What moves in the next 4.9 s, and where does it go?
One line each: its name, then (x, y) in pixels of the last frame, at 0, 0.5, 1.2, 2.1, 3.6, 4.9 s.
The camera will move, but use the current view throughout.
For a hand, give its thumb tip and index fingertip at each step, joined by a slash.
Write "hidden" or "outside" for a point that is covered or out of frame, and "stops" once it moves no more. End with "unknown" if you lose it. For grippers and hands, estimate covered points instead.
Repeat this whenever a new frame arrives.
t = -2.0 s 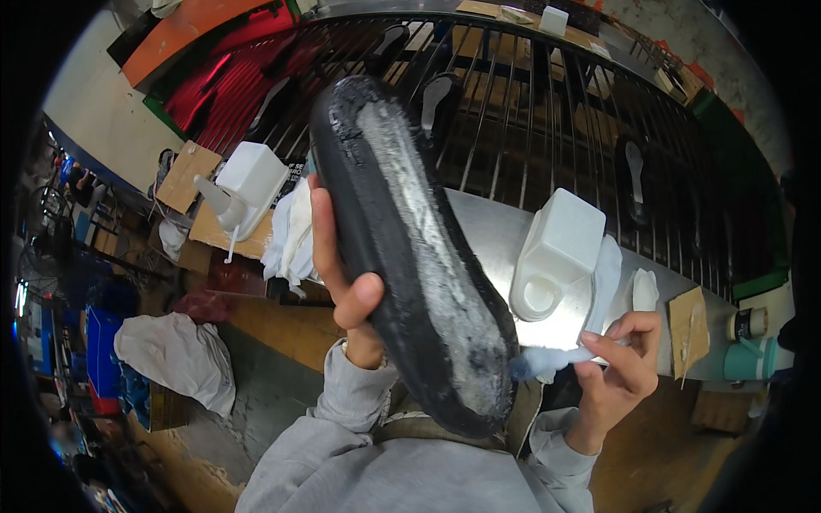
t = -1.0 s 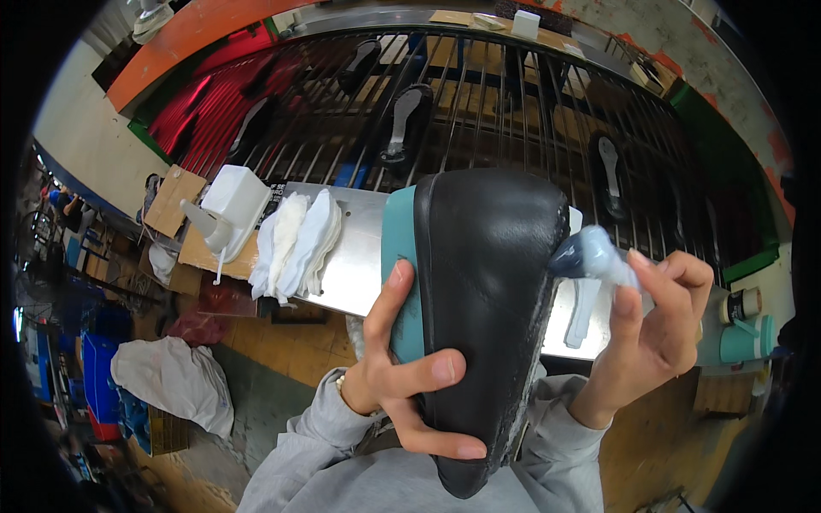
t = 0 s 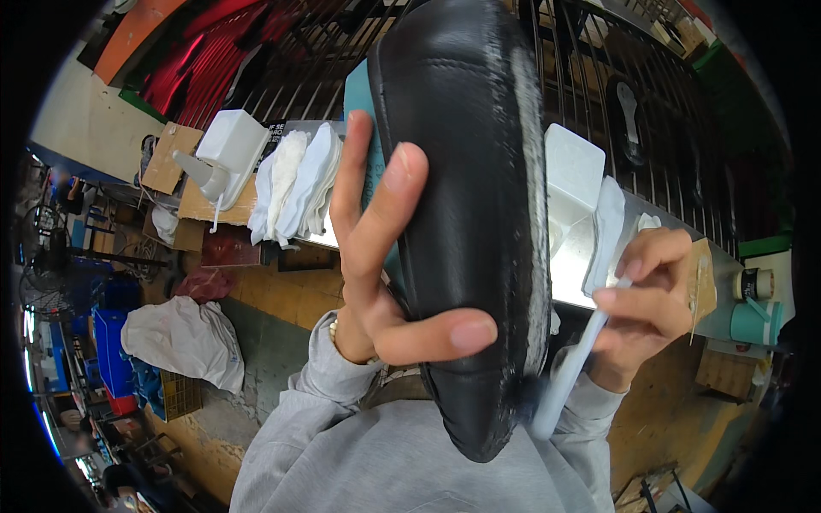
black leather shoe on a teal last: (464, 218) (428, 215) (447, 225) (456, 260) (470, 288) (343, 251)
pale blue glue brush: (575, 359) (563, 305) (571, 344) (579, 364) (555, 309) (710, 228)
left hand: (495, 260)/(494, 286) (469, 229)/(423, 205) (483, 229)/(449, 182) (472, 227)/(411, 142) (488, 290)/(463, 195) (248, 229)/(371, 153)
right hand: (562, 343)/(598, 285) (541, 317)/(581, 266) (551, 357)/(586, 295) (559, 366)/(589, 313) (531, 323)/(563, 256) (680, 232)/(678, 236)

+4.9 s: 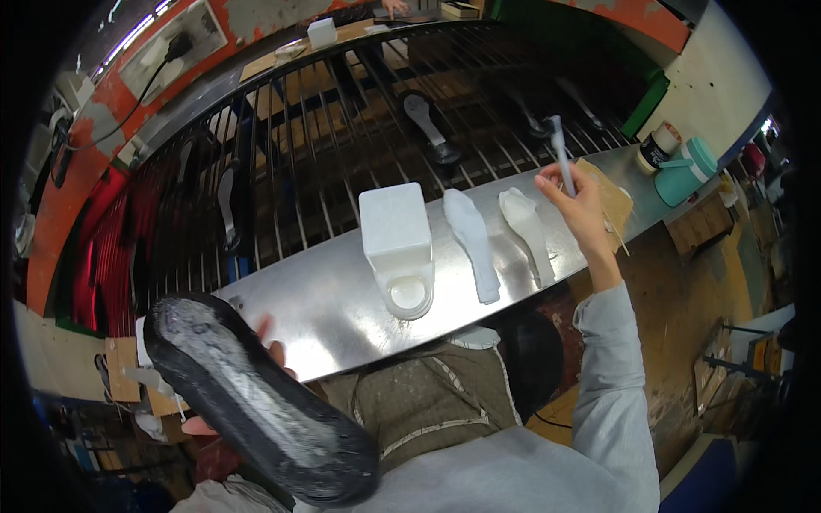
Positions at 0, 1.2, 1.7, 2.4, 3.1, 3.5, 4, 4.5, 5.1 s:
black leather shoe on a teal last: (260, 400) (231, 461) (307, 373) (502, 241) (308, 269) (345, 299) (340, 316) (303, 366) (293, 360)
pale blue glue brush: (562, 156) (533, 196) (545, 213) (631, 351) (398, 238) (330, 177) (384, 224) (448, 282) (439, 284)
white insole-shaped filler pad: (526, 231) (526, 231) (529, 226) (595, 353) (322, 350) (314, 328) (332, 314) (288, 349) (289, 350)
left hand: (193, 417)/(238, 321) (178, 474)/(252, 436) (236, 358)/(309, 302) (431, 201)/(484, 200) (213, 287)/(287, 223) (251, 304)/(322, 249) (252, 304)/(316, 260) (253, 353)/(290, 315) (223, 363)/(247, 327)
right hand: (535, 186)/(537, 188) (531, 206)/(532, 196) (536, 243)/(541, 241) (601, 363)/(598, 345) (351, 318)/(350, 293) (308, 271)/(325, 211) (356, 365)/(365, 241) (464, 288)/(457, 274) (452, 285)/(450, 270)

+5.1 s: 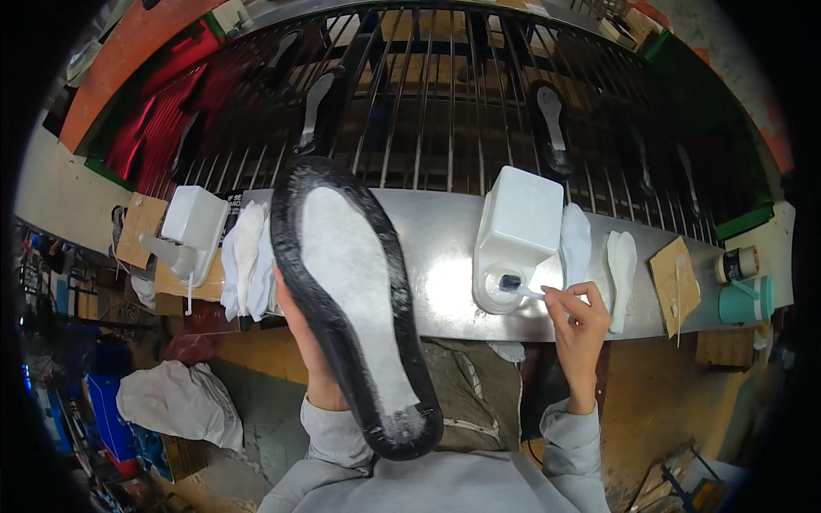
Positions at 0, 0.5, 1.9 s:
black leather shoe on a teal last: (355, 305) (403, 319) (360, 262)
pale blue glue brush: (536, 294) (476, 348) (584, 249)
white insole-shaped filler pad: (357, 292) (428, 326) (352, 229)
left hand: (272, 278)/(315, 246) (302, 301)/(387, 266) (347, 234)/(399, 215)
right hand: (548, 300)/(553, 285) (504, 331)/(506, 299) (572, 262)/(565, 261)

